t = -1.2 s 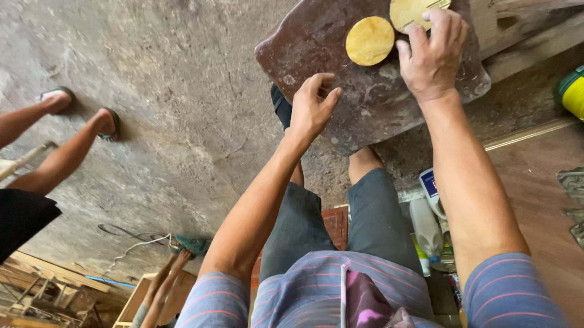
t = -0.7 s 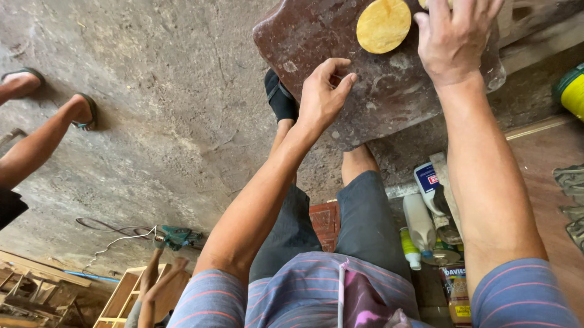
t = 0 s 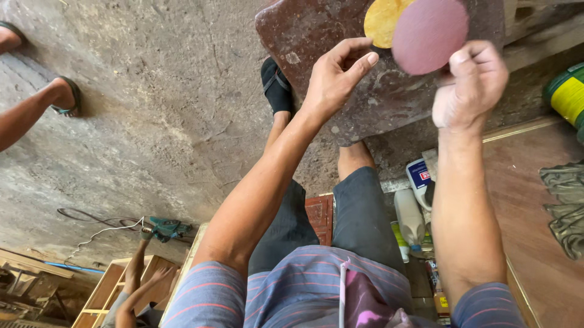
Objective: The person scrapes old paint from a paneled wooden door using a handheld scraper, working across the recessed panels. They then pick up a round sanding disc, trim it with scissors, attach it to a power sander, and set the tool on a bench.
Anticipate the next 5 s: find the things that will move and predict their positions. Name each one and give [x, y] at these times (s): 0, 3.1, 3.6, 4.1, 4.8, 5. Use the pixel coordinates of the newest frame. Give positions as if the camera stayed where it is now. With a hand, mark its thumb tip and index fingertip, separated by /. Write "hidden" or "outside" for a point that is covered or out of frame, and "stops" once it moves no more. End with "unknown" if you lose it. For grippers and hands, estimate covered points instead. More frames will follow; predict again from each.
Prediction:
round maroon sandpaper disc with yellow back: [430, 35] hidden hidden [397, 42] outside outside

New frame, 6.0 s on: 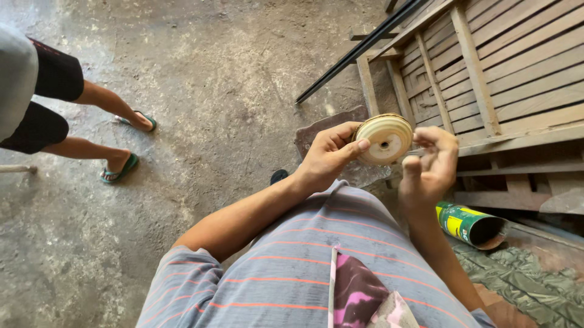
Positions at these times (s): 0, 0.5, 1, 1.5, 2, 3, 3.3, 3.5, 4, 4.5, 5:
round maroon sandpaper disc with yellow back: [384, 137] [391, 144] [389, 140] [389, 137] [386, 142] [395, 127] [391, 127] [384, 121] [362, 139] [267, 96] [184, 59]
left hand: [365, 143]/[377, 128] [364, 139]/[380, 134] [346, 119]/[382, 130] [351, 118]/[385, 126] [376, 147]/[386, 130] [382, 156]/[405, 147] [380, 128]/[378, 113] [362, 121]/[360, 118] [364, 122]/[356, 120] [273, 85]/[272, 97] [180, 32]/[180, 49]
right hand: [408, 162]/[425, 130] [394, 156]/[404, 137] [409, 144]/[404, 138] [406, 140]/[405, 133] [396, 144]/[403, 128] [409, 137]/[394, 118] [420, 127]/[399, 109] [408, 135]/[394, 116] [384, 121]/[368, 118] [276, 71]/[281, 89] [179, 24]/[194, 45]

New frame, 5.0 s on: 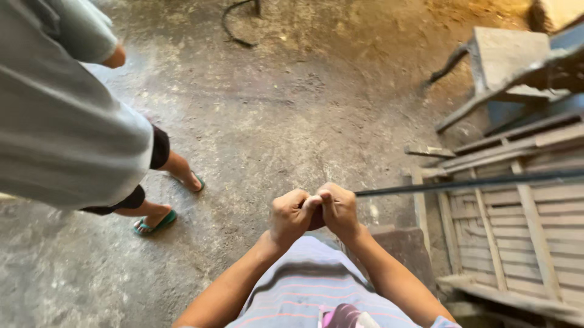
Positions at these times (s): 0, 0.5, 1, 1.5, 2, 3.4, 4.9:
round maroon sandpaper disc with yellow back: [316, 217] [333, 103] [302, 2] outside outside outside outside
left hand: [321, 196]/[311, 203] [343, 95]/[327, 101] outside/[301, 19] outside outside outside outside
right hand: [324, 192]/[321, 199] [344, 78]/[340, 99] outside outside outside outside outside

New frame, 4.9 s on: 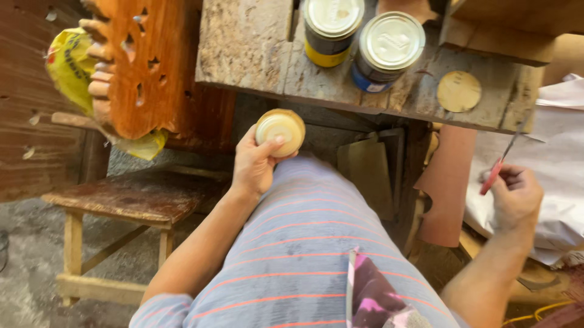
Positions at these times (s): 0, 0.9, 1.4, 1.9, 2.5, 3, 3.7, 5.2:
round maroon sandpaper disc with yellow back: [280, 130] [267, 130] [271, 133] [277, 132] [279, 132] [279, 133] [283, 135] [293, 148]
round cream backing pad with yellow face: [279, 135] [268, 135] [272, 138] [278, 137] [279, 137] [280, 139] [283, 140] [294, 153]
red-handled scissors: [499, 166] [320, 164] [323, 163] [325, 162] [327, 161] [327, 162] [330, 161] [335, 170]
left hand: [281, 138]/[278, 122] [270, 140]/[261, 119] [276, 143]/[270, 121] [282, 141]/[275, 120] [281, 142]/[277, 119] [284, 144]/[279, 119] [289, 146]/[286, 121] [298, 159]/[297, 131]
right hand: [489, 171]/[495, 170] [320, 186]/[314, 166] [321, 184]/[316, 164] [323, 183]/[319, 165] [325, 182]/[322, 167] [326, 181]/[325, 167] [330, 183]/[326, 166] [332, 191]/[333, 174]

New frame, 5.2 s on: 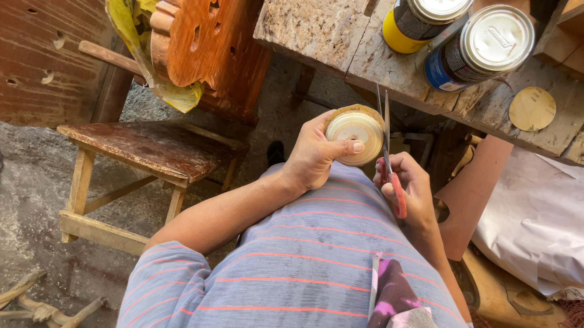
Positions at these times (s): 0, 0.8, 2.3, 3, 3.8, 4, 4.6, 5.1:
round maroon sandpaper disc with yellow back: [355, 132] [355, 137] [357, 146] [356, 134] [354, 140] [355, 141] [355, 147] [353, 148]
round cream backing pad with yellow face: [354, 138] [355, 143] [355, 150] [354, 140] [353, 144] [354, 146] [354, 152] [352, 152]
red-handled scissors: [388, 164] [392, 169] [390, 175] [388, 168] [386, 172] stops
left hand: [360, 146]/[362, 115] [361, 153]/[366, 122] [358, 162]/[370, 134] [365, 147]/[362, 121] [363, 153]/[362, 129] [364, 155]/[362, 131] [363, 161]/[363, 139] [361, 164]/[361, 142]
right hand: [381, 185]/[381, 167] [388, 194]/[389, 175] [384, 198]/[387, 179] [384, 192]/[381, 173] [383, 197]/[382, 179] [384, 198]/[380, 177] [383, 201]/[378, 180] [383, 203]/[381, 183]

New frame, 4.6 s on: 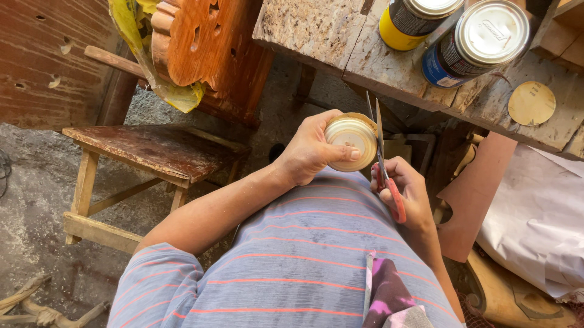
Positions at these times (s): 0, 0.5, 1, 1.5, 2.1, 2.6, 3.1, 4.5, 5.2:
round maroon sandpaper disc with yellow back: [351, 139] [349, 140] [352, 137] [359, 117] [358, 122] [357, 123] [356, 126] [359, 133] [355, 137]
round cream backing pad with yellow face: [350, 144] [348, 145] [351, 140] [357, 120] [356, 126] [355, 127] [353, 130] [358, 136] [354, 139]
red-handled scissors: [382, 169] [382, 169] [383, 165] [388, 158] [386, 157] [385, 156] [386, 157] [396, 162] [394, 165]
left hand: [359, 152]/[359, 131] [357, 155]/[357, 134] [359, 148]/[359, 124] [360, 125]/[356, 111] [361, 129]/[356, 115] [361, 131]/[357, 116] [362, 133]/[356, 121] [367, 143]/[363, 130] [360, 149]/[359, 134]
right hand: [380, 194]/[376, 173] [380, 195]/[379, 177] [380, 191]/[382, 174] [382, 180]/[381, 166] [388, 184]/[377, 165] [381, 179]/[378, 163] [379, 179]/[379, 163] [393, 185]/[394, 168] [391, 190]/[390, 172]

